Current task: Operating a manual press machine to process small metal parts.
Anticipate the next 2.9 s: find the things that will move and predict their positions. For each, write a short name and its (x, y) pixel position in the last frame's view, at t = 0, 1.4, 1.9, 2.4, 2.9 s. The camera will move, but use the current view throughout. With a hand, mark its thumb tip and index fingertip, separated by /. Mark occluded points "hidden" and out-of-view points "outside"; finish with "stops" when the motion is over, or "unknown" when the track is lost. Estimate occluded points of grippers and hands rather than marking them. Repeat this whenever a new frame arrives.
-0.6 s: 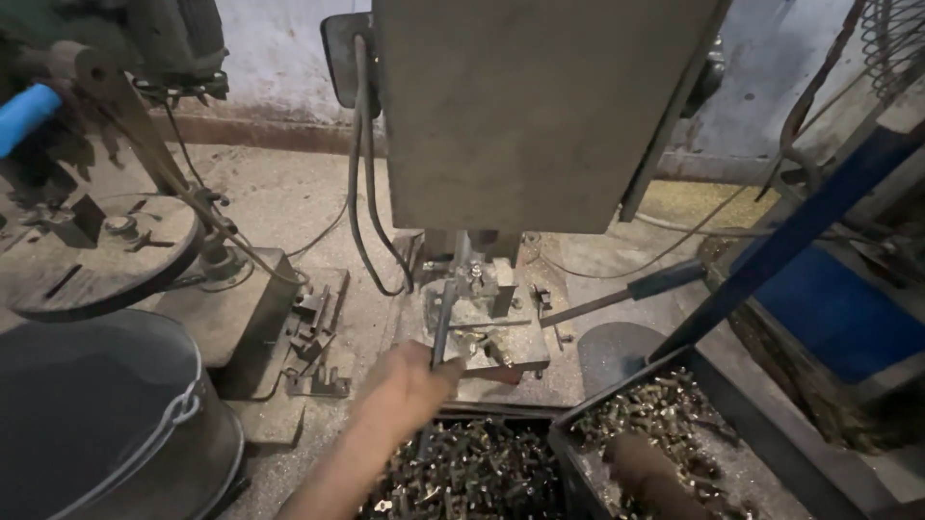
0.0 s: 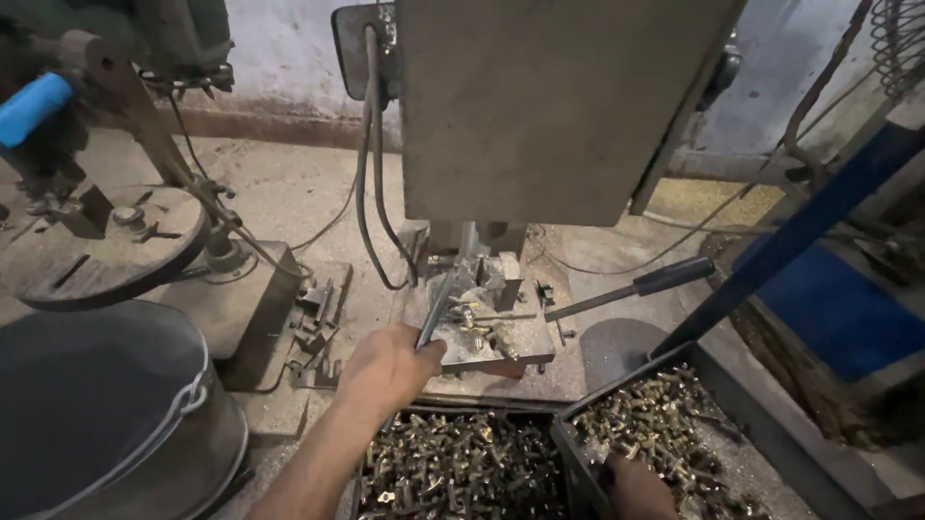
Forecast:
steel clamp lever rod: (434, 313) (456, 322) (457, 323) (450, 321) (420, 304)
press lever with black grip: (633, 290) (630, 319) (633, 320) (632, 294) (632, 294)
left hand: (442, 346)/(414, 357) (480, 346)/(480, 380) (479, 346)/(483, 372) (457, 384)/(455, 374) (415, 345)/(392, 349)
right hand: (608, 482)/(607, 475) (638, 352)/(683, 283) (675, 348)/(682, 300) (611, 455)/(611, 431) (528, 345)/(539, 334)

